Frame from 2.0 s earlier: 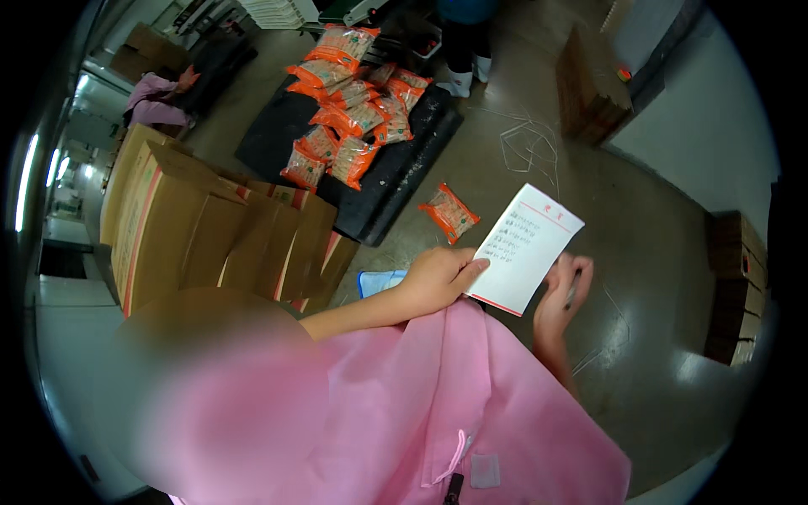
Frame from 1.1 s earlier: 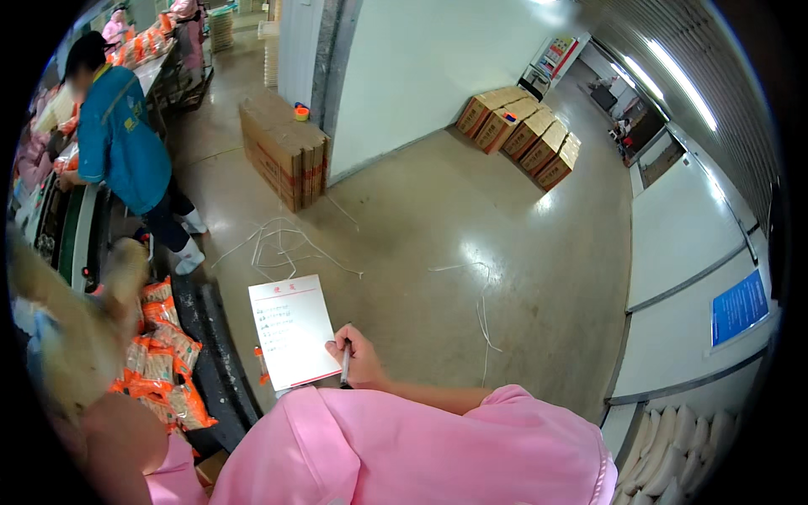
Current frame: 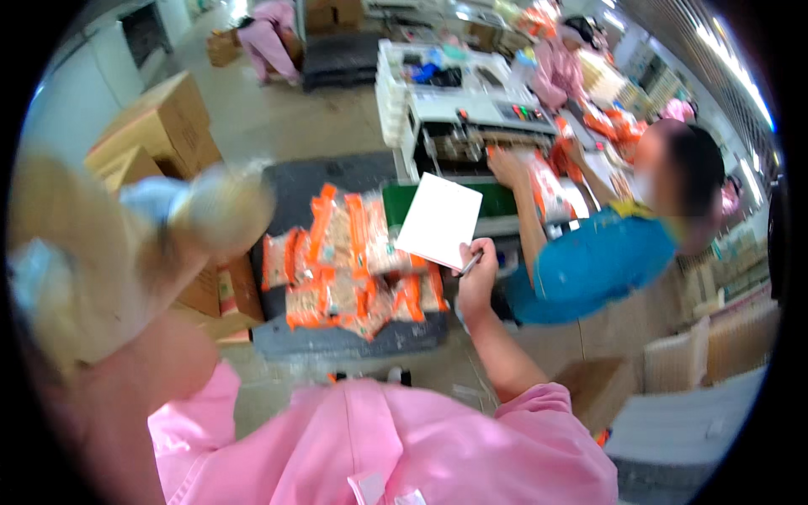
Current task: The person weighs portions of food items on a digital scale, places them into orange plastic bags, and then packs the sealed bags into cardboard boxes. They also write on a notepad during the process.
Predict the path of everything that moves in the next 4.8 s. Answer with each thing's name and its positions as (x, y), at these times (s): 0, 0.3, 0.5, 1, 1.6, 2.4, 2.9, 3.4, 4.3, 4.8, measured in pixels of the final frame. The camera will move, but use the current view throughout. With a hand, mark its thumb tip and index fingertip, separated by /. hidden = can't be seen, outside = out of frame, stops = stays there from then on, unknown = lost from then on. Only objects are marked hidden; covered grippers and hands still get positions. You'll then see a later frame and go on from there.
white notepad: (439, 221) (425, 101) (427, 63) (413, 65) (413, 65) hidden hidden hidden hidden hidden
pen: (471, 264) (449, 130) hidden hidden hidden hidden hidden hidden hidden hidden
orange food bag: (545, 187) (545, 187) (545, 187) (545, 187) (381, 171) (371, 240) stops
left hand: (205, 285)/(144, 227) (236, 378)/(210, 349) (279, 437)/(262, 420) (337, 455)/(333, 450) (303, 351)/(308, 348) (210, 365)/(208, 359) (210, 393)/(215, 396) (290, 459)/(287, 454) (229, 401)/(225, 390) (173, 386)/(170, 383)
right hand: (462, 245)/(472, 252) (443, 122)/(448, 122) (460, 66)/(459, 72) (440, 124)/(441, 134) (369, 235)/(362, 235) (238, 363)/(242, 361) (228, 428)/(224, 424) (292, 428)/(287, 418) (233, 340)/(238, 326) (166, 307)/(167, 293)

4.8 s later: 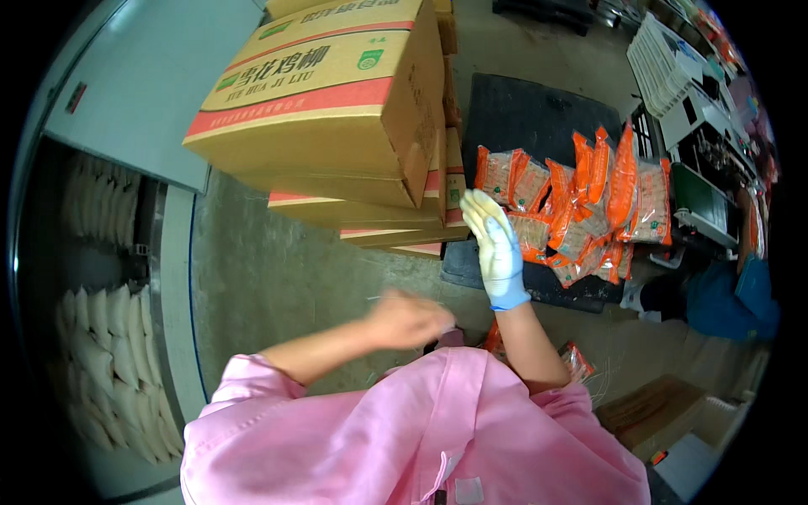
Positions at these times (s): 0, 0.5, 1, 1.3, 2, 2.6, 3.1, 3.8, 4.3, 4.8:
printed cardboard box: (322, 114) (322, 114) (344, 131) (340, 141) (340, 386) (509, 393) (509, 393) (477, 372) (455, 363) (455, 363)
printed cardboard box: (360, 208) (360, 208) (373, 231) (380, 239) (404, 305) (422, 354) stops
left hand: (441, 325)/(438, 321) (166, 156)/(166, 149) (245, 191)/(259, 191) (258, 202)/(278, 199) (327, 483)/(323, 472) (466, 494)/(462, 489) (498, 452)/(486, 438) (535, 439)/(529, 429) (502, 356)/(488, 347) (506, 350)/(491, 343)
right hand: (492, 216)/(477, 193) (458, 185)/(460, 175) (462, 142)/(439, 149) (457, 152)/(435, 162) (457, 336)/(436, 331) (574, 445)/(573, 446) (546, 416)/(555, 407) (498, 386)/(497, 381) (580, 380)/(586, 367) (571, 372)/(574, 367)

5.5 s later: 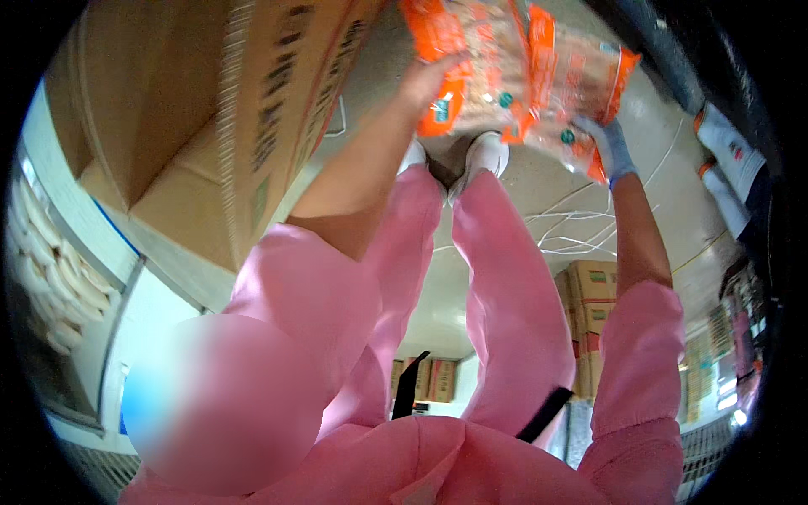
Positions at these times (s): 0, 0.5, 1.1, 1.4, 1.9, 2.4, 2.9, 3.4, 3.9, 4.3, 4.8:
orange food bag: (470, 63) (347, 450) (156, 30) outside stops
orange food bag: (571, 95) (575, 83) outside outside stops
orange food bag: hidden hidden hidden hidden hidden hidden hidden hidden hidden (264, 125) (233, 99)
orange food bag: hidden hidden hidden hidden hidden hidden hidden hidden hidden (262, 41) (244, 46)
left hand: (469, 56)/(462, 56) (327, 416)/(281, 345) (149, 53)/(124, 71) unknown
right hand: (576, 119)/(574, 105) (545, 401)/(553, 355) unknown

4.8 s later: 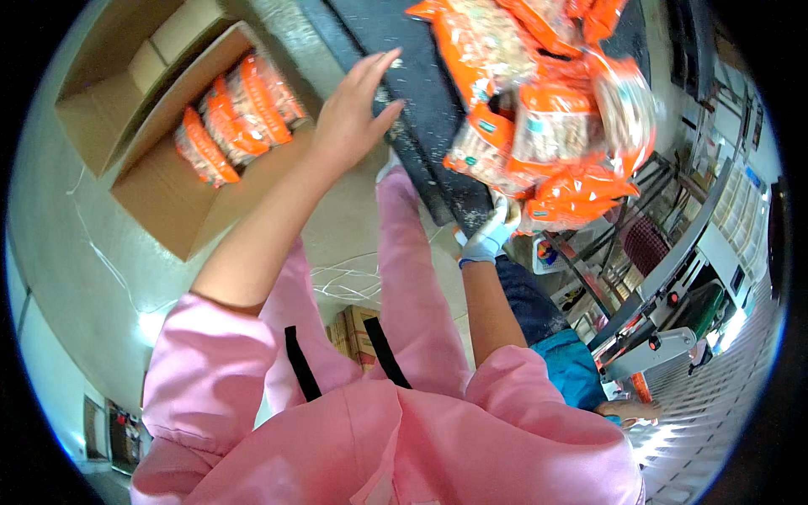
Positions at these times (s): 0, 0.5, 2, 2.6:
orange food bag: (625, 111) (598, 123) (141, 291) (175, 153)
orange food bag: (553, 126) (524, 166) (214, 197) (243, 97)
left hand: (400, 105)/(397, 52) (572, 102)/(551, 78) (165, 330)/(145, 315) (253, 91)/(238, 63)
right hand: (503, 201)/(511, 198) (557, 155)/(544, 151) (242, 186)/(250, 147) (466, 165)/(466, 167)

